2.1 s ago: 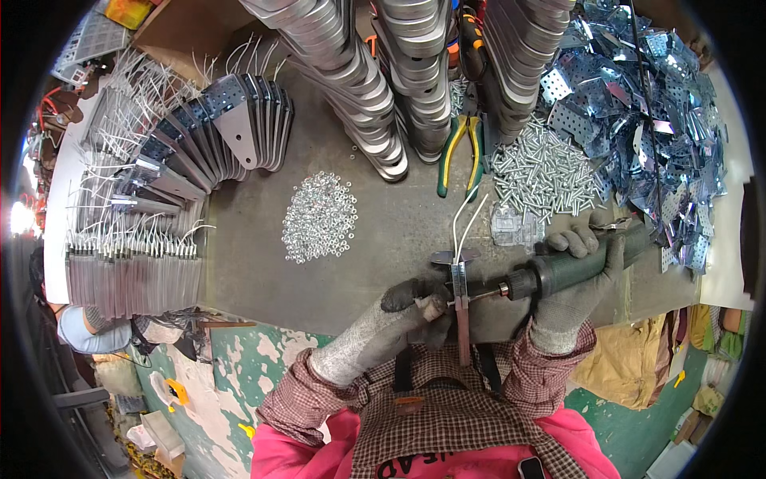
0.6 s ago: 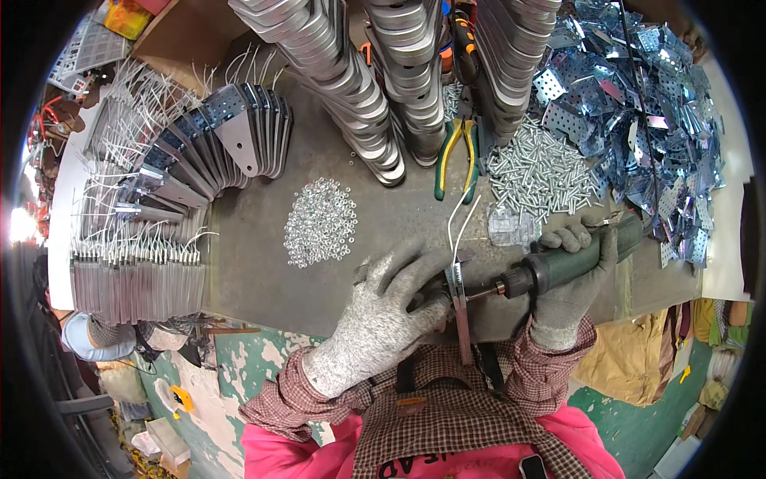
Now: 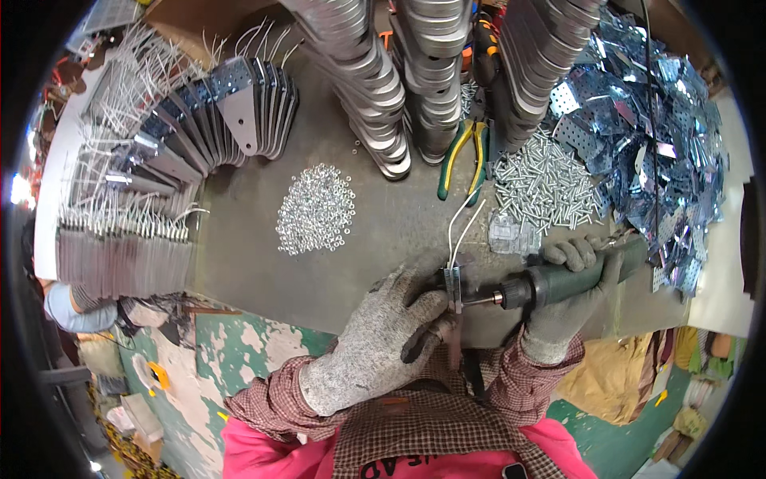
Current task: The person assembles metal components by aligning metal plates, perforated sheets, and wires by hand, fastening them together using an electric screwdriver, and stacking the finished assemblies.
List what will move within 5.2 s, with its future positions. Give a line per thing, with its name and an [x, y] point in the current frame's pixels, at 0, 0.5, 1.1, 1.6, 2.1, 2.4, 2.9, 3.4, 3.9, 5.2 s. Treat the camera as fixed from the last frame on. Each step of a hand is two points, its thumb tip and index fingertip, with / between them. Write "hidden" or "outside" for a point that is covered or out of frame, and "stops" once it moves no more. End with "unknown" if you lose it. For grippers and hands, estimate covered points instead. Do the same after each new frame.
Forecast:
dark green electric screwdriver: [567, 274] [576, 276] [577, 274] [560, 264] [553, 261] [552, 261] [550, 259] [557, 262] [562, 266] [651, 291]
triangular metal plate assembly with white wires: [454, 311] [441, 305] [461, 326] [427, 280] [427, 280] [427, 280] [427, 282] [433, 288] [414, 290] [207, 105]
left hand: [439, 326]/[449, 297] [432, 320]/[433, 283] [419, 344]/[437, 330] [352, 212]/[349, 198] [362, 238]/[361, 219] [367, 250]/[375, 227] [424, 316]/[407, 296] [421, 310]/[420, 294] [405, 334]/[400, 299] [253, 113]/[218, 109]
right hand: [618, 254]/[601, 238] [610, 255]/[595, 230] [629, 265]/[613, 231] [599, 239]/[578, 209] [596, 233]/[573, 207] [596, 236]/[573, 210] [595, 234]/[572, 210] [595, 235]/[577, 232] [583, 253]/[558, 233] [662, 234]/[673, 206]

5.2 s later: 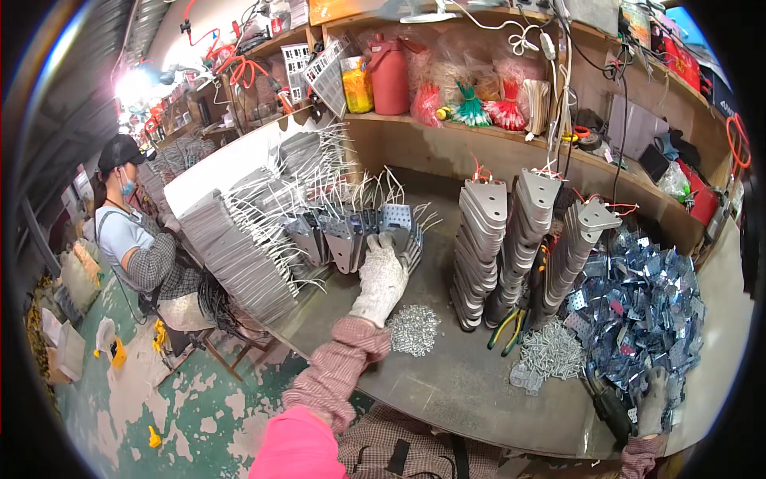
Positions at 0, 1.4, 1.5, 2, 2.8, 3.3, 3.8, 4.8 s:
triangular metal plate assembly with white wires: hidden [493, 416] [498, 412] [504, 412] [506, 409] [508, 410] [508, 409] [554, 432]
blue perforated metal sheet: hidden [509, 418] [510, 414] [518, 414] [519, 411] [523, 411] [525, 406] hidden
left hand: [408, 255]/[390, 238] [486, 434]/[514, 385] [487, 435]/[518, 383] [495, 435]/[515, 386] [495, 437]/[516, 385] [500, 432]/[525, 387] [499, 431]/[530, 385] [550, 349]/[559, 333]
right hand: [643, 395]/[654, 369] [524, 441]/[518, 429] [519, 433]/[517, 421] [556, 375]/[558, 368] [562, 364]/[568, 348] [575, 410]/[574, 395] [514, 429]/[512, 417] [542, 438]/[561, 427]

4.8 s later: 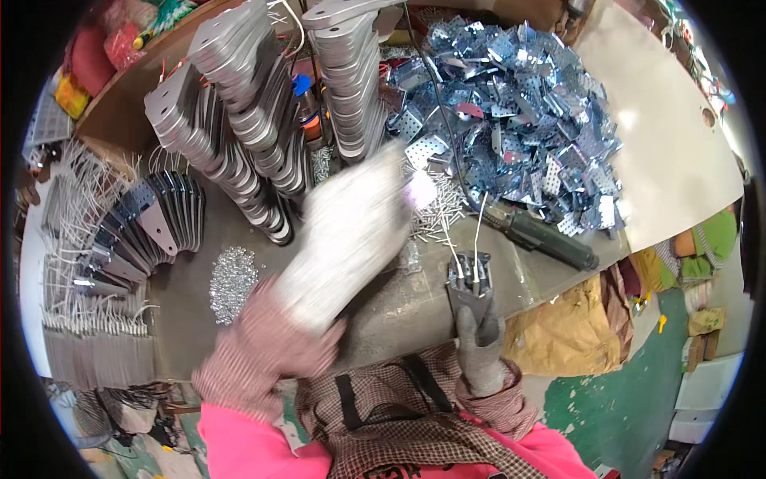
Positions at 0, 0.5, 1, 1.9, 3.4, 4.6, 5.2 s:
dark green electric screwdriver: [543, 238] [543, 238] [543, 238] [445, 257] [444, 266] [442, 271] [441, 260]
triangular metal plate assembly with white wires: [472, 293] [355, 334] [358, 316] [355, 323] [354, 328] [351, 333] [342, 333]
blue perforated metal sheet: [419, 189] [338, 310] hidden hidden hidden hidden hidden
left hand: [391, 206]/[389, 179] [323, 325]/[312, 298] [353, 352]/[339, 309] [381, 378]/[336, 318] [348, 341]/[329, 331] [350, 347]/[343, 323] [338, 355]/[321, 327]
right hand: [461, 310]/[478, 282] [369, 345]/[344, 301] [350, 352]/[344, 322] [511, 236]/[481, 196] [493, 232]/[469, 215] [487, 232]/[464, 230] [466, 230]/[449, 222]

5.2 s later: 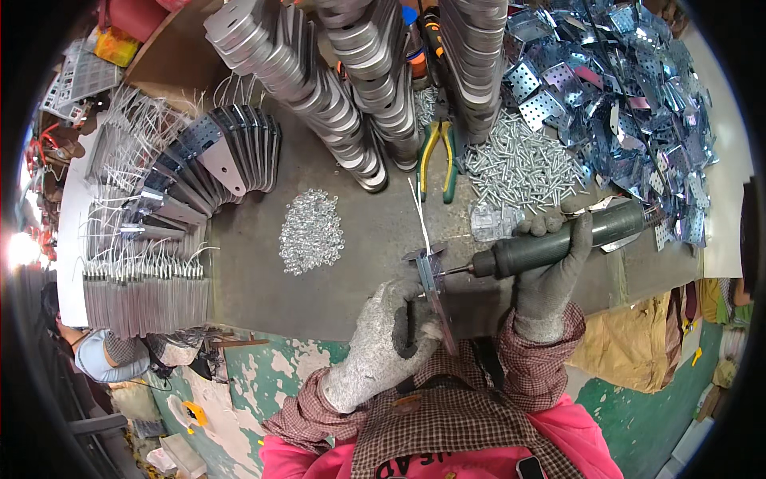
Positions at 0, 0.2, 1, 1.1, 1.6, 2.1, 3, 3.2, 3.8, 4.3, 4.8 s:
dark green electric screwdriver: [555, 243] [566, 247] [545, 239] [550, 239] [545, 240] [535, 246] [638, 247] stops
triangular metal plate assembly with white wires: [434, 299] [455, 309] [426, 276] [428, 275] [430, 274] [423, 277] [197, 176] [216, 148] [207, 168] stops
triangular metal plate assembly with white wires: hidden hidden hidden hidden hidden hidden hidden hidden hidden [90, 191] [479, 280]
blue perforated metal sheet: hidden hidden hidden hidden hidden hidden hidden hidden [581, 271] [590, 277] [501, 282]
left hand: [425, 322]/[413, 289] [430, 342]/[436, 310] [405, 288]/[391, 270] [424, 311]/[411, 292] [426, 312]/[422, 291] [420, 317]/[419, 288] [259, 180]/[221, 178] [251, 167]/[210, 166] [109, 198]/[96, 210] [110, 186]/[84, 177] [480, 314]/[480, 242]
right hand: [586, 217]/[569, 203] [616, 230]/[600, 204] [587, 212]/[562, 189] [589, 211]/[565, 190] [587, 210]/[567, 206] [581, 231]/[549, 217] [656, 218]/[666, 199] [657, 201]/[661, 189] [590, 252]/[590, 227] [600, 260]/[604, 242] [513, 286]/[504, 261]

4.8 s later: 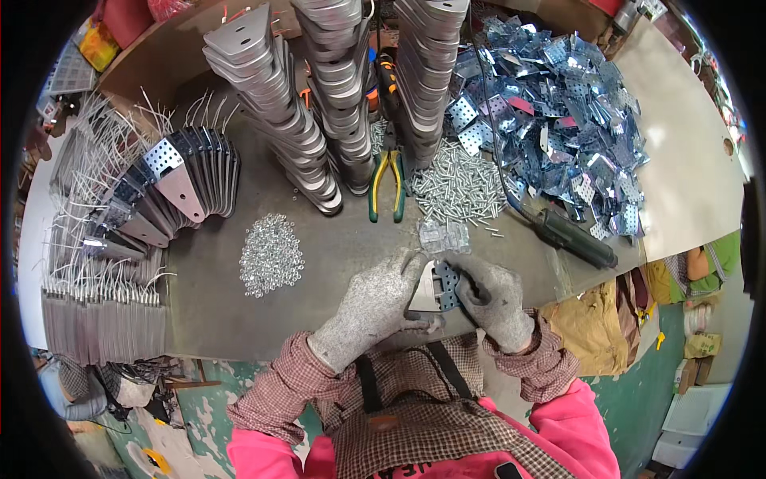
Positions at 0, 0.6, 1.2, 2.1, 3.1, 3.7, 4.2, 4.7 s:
dark green electric screwdriver: [572, 238] [572, 238] [572, 238] [572, 238] [572, 238] [572, 238] [565, 234] [597, 236]
triangular metal plate assembly with white wires: [426, 289] [425, 289] [430, 288] [430, 278] [486, 287] [413, 315] [399, 302] [405, 306]
blue perforated metal sheet: [448, 286] [446, 283] [449, 283] [449, 271] hidden hidden hidden hidden
blue perforated metal sheet: hidden hidden hidden hidden [416, 283] [394, 292] hidden hidden
left hand: [432, 320]/[422, 255] [434, 320]/[419, 254] [436, 322]/[422, 257] [432, 314]/[432, 248] [406, 275]/[401, 240] [382, 301]/[374, 271] [414, 346]/[381, 288] [425, 360]/[388, 289]
right hand: [459, 289]/[447, 266] [483, 242]/[474, 226] [492, 236]/[485, 225] [450, 322]/[430, 303] [490, 294]/[485, 264] [426, 330]/[401, 281] [530, 261]/[541, 221] [626, 236]/[600, 189]

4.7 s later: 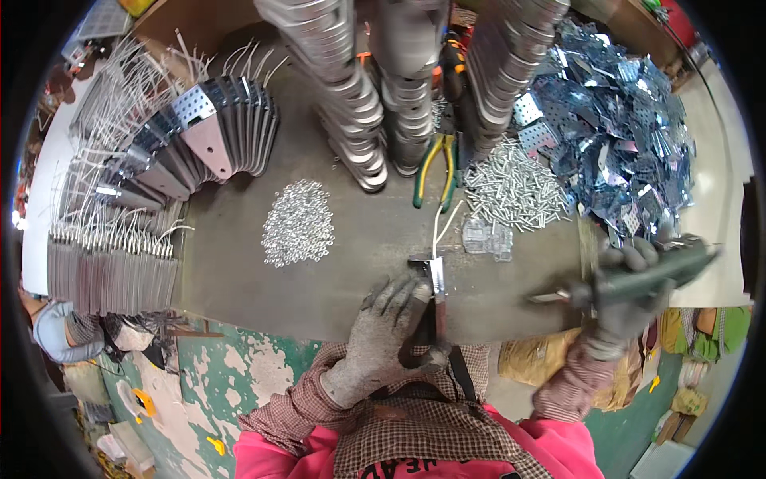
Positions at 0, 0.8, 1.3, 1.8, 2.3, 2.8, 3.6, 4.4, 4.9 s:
dark green electric screwdriver: [640, 278] [551, 268] [551, 265] [550, 265] [550, 268] [548, 270] [553, 263] [543, 255] [538, 253]
triangular metal plate assembly with white wires: [438, 302] [438, 303] [441, 309] [441, 309] [441, 311] [439, 314] [421, 302] [429, 276] [425, 278]
left hand: [444, 361]/[425, 281] [433, 356]/[419, 283] [326, 260]/[334, 233] [432, 320]/[420, 302] [431, 327]/[428, 311] [436, 326]/[440, 301] [419, 341]/[425, 311] [440, 325]/[437, 269] [337, 202]/[333, 182]
right hand: [669, 289]/[657, 232] [596, 254]/[582, 229] [597, 249]/[580, 224] [592, 246]/[579, 224] [591, 247]/[576, 236] [589, 246]/[576, 240] [595, 242]/[577, 222] [580, 237]/[565, 216] [575, 234]/[558, 213]

